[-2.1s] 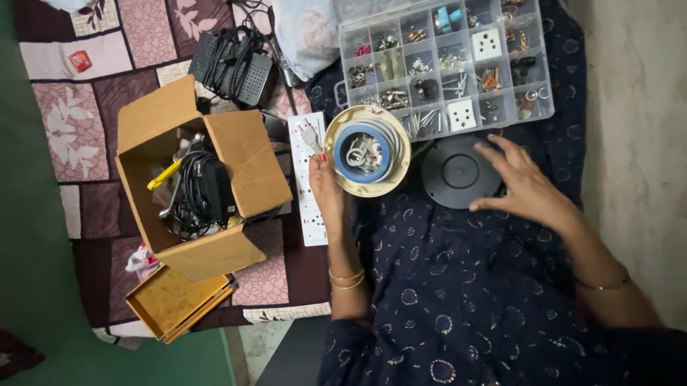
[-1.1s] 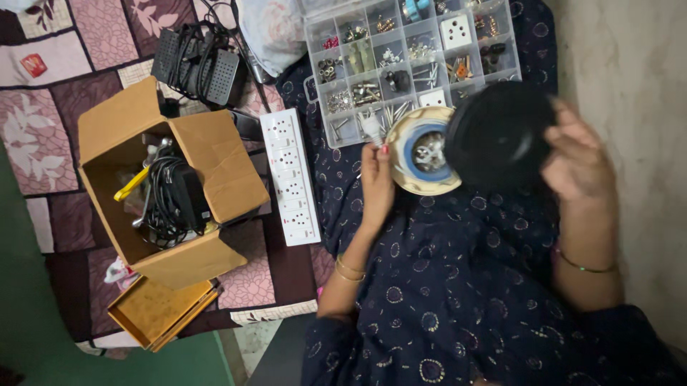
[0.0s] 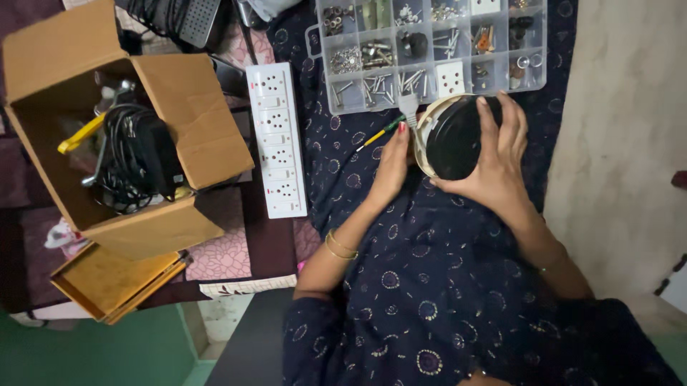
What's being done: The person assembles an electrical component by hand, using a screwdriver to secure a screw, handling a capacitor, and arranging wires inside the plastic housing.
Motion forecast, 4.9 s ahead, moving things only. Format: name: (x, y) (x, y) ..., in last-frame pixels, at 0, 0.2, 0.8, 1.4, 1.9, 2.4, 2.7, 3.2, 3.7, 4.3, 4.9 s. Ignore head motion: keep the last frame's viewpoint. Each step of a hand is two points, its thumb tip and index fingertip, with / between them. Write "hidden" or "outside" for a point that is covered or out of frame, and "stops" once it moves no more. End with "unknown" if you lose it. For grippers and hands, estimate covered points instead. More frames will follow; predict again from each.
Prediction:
cream extension cord reel with plug: (429, 133) (434, 127) (434, 133) (433, 130) (433, 128) (434, 128) (434, 125) (438, 124) (435, 105) (449, 114) (454, 87)
round black plastic cover: (463, 137) (459, 142) (454, 138) (454, 138) (457, 139) (461, 138) (459, 137) (458, 138) (466, 133) (471, 148) (484, 134)
left hand: (402, 129)/(417, 120) (404, 126)/(427, 125) (407, 123)/(438, 113) (413, 126)/(437, 112) (452, 158)/(435, 114) (455, 155)/(432, 118) (454, 152)/(434, 122) (461, 152)/(438, 116) (451, 157)/(442, 118) (459, 165)/(448, 122) (460, 154)/(447, 122)
right hand: (433, 183)/(483, 100) (432, 185)/(476, 106) (440, 187)/(456, 103) (440, 188)/(455, 106) (449, 188)/(453, 109) (450, 188)/(458, 110) (449, 185)/(458, 106) (441, 181)/(451, 110) (467, 148)/(513, 75) (520, 131)/(505, 104) (522, 117)/(524, 79)

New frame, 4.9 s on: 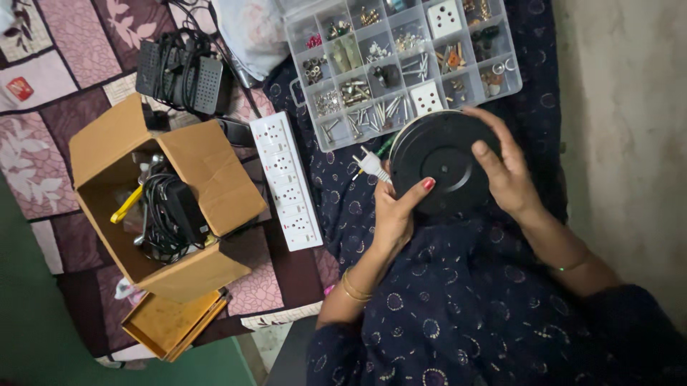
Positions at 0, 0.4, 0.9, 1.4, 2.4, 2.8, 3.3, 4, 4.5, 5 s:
cream extension cord reel with plug: (410, 129) (410, 143) (418, 151) (438, 128) (488, 110) (478, 112) (480, 114) (465, 129) (459, 131) (440, 130)
round black plastic cover: (445, 164) (471, 147) (472, 145) (466, 127) (559, 69) (478, 117) (499, 109) (488, 126) (480, 129) (453, 131)
left hand: (429, 185)/(414, 157) (367, 143)/(436, 124) (408, 111)/(452, 95) (410, 97)/(451, 68) (424, 66)/(483, 50) (417, 74)/(479, 43) (424, 67)/(479, 47) (433, 77)/(488, 72) (427, 85)/(474, 75) (412, 98)/(440, 71)
right hand: (471, 147)/(469, 112) (508, 108)/(485, 79) (476, 134)/(495, 75) (478, 197)/(457, 67) (619, 138)/(574, 24) (483, 208)/(474, 33) (504, 198)/(494, 30) (480, 213)/(501, 60) (476, 215)/(490, 67) (445, 205)/(463, 71)

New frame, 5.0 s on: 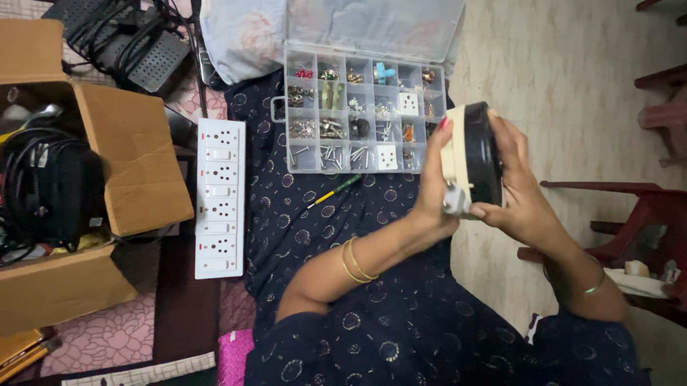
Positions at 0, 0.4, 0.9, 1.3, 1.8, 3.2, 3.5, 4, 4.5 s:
cream extension cord reel with plug: (456, 159) (437, 153) (445, 152) (455, 155) (451, 157) (465, 163) (459, 163) (475, 162) (481, 155)
round black plastic cover: (483, 157) (476, 155) (484, 154) (501, 148) (486, 157) (484, 156) (475, 158) (495, 149) (526, 134)
left hand: (445, 127)/(467, 115) (434, 102)/(472, 110) (440, 104)/(481, 109) (435, 100)/(474, 111) (453, 107)/(485, 113) (442, 106)/(478, 118) (440, 107)/(477, 121) (433, 105)/(483, 109) (433, 100)/(491, 108)
right hand: (469, 216)/(493, 116) (442, 223)/(487, 120) (466, 219)/(486, 110) (493, 212)/(514, 96) (470, 223)/(489, 113) (490, 222)/(488, 106) (474, 223)/(481, 107) (512, 210)/(494, 113) (561, 176)/(515, 146)

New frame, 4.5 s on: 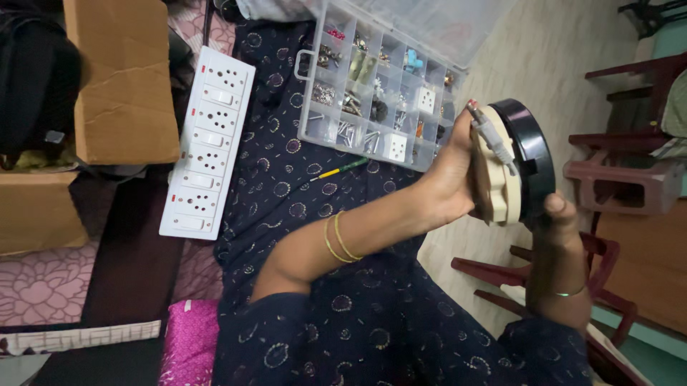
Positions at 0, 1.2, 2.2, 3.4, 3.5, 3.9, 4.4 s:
cream extension cord reel with plug: (498, 167) (484, 174) (457, 175) (454, 162) (453, 159) (454, 160) (451, 165)
round black plastic cover: (528, 157) (518, 168) (513, 179) (522, 185) (516, 182) (511, 175) (502, 176)
left hand: (468, 101)/(516, 123) (471, 114)/(501, 117) (467, 121)/(497, 133) (467, 110)/(498, 126) (464, 111)/(499, 124) (461, 112)/(496, 123) (456, 114)/(487, 127)
right hand: (554, 201)/(512, 165) (526, 220)/(531, 122) (493, 239)/(526, 136) (481, 242)/(542, 146) (474, 241)/(535, 145) (474, 230)/(528, 137) (481, 237)/(512, 134)

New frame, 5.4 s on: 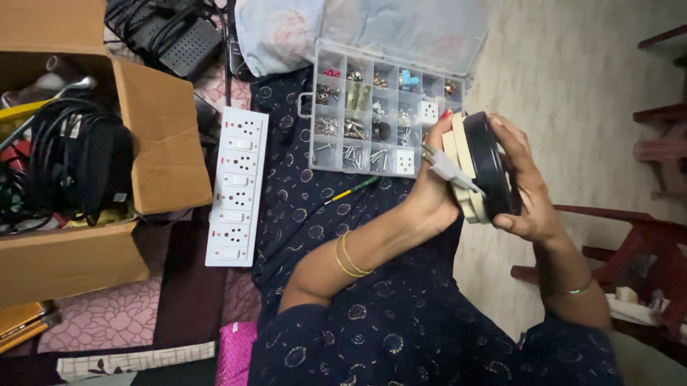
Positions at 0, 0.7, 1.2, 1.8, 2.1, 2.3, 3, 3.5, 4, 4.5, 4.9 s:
cream extension cord reel with plug: (462, 169) (465, 173) (457, 177) (468, 178) (463, 176) (454, 180) (454, 188) (446, 190) (440, 186) (448, 188) (434, 170)
round black plastic cover: (492, 166) (500, 169) (486, 175) (488, 159) (481, 160) (476, 164) (484, 171) (481, 177) (478, 181) (479, 184) (454, 163)
left hand: (445, 117)/(475, 122) (453, 120)/(482, 126) (452, 126)/(480, 135) (427, 125)/(468, 130) (428, 125)/(472, 133) (421, 126)/(468, 135) (427, 131)/(472, 140) (427, 135)/(462, 141) (429, 134)/(459, 141) (435, 133)/(467, 142) (408, 126)/(442, 130)
right hand: (498, 223)/(493, 122) (491, 227)/(513, 123) (478, 235)/(494, 133) (506, 188)/(470, 147) (506, 185)/(472, 129) (502, 189)/(466, 126) (518, 199)/(472, 130) (499, 215)/(469, 136) (480, 234)/(478, 139) (472, 239)/(481, 144) (439, 209)/(472, 146)

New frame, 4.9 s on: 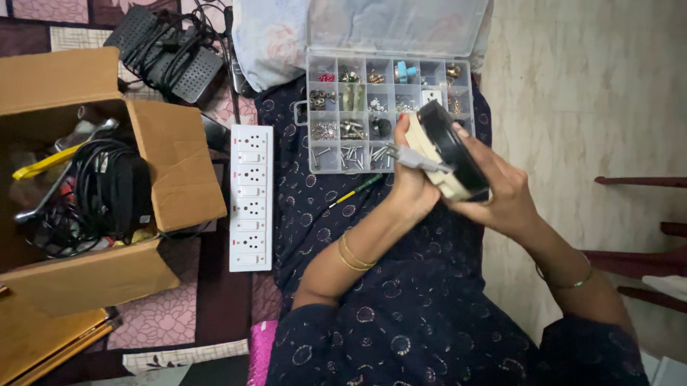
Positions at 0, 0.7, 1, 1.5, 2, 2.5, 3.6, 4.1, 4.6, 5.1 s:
cream extension cord reel with plug: (434, 159) (428, 180) (431, 179) (432, 179) (434, 171) (434, 185) (419, 221) (424, 224) (421, 231) (413, 221)
round black plastic cover: (454, 149) (443, 161) (446, 159) (442, 156) (441, 151) (442, 163) (411, 197) (418, 207) (415, 217) (402, 201)
left hand: (405, 116)/(440, 116) (388, 136)/(418, 130) (387, 128)/(424, 122) (404, 106)/(431, 126) (370, 104)/(415, 123) (372, 133)/(411, 146) (429, 224)/(401, 195) (436, 234)/(408, 203) (425, 247)/(401, 213) (417, 236)/(402, 195)
right hand: (443, 198)/(464, 130) (432, 204)/(458, 142) (432, 207)/(460, 139) (437, 202)/(457, 137) (424, 186)/(454, 130) (423, 190)/(445, 143) (434, 213)/(427, 189) (438, 214)/(436, 206) (451, 217)/(444, 212) (418, 196)/(413, 189)

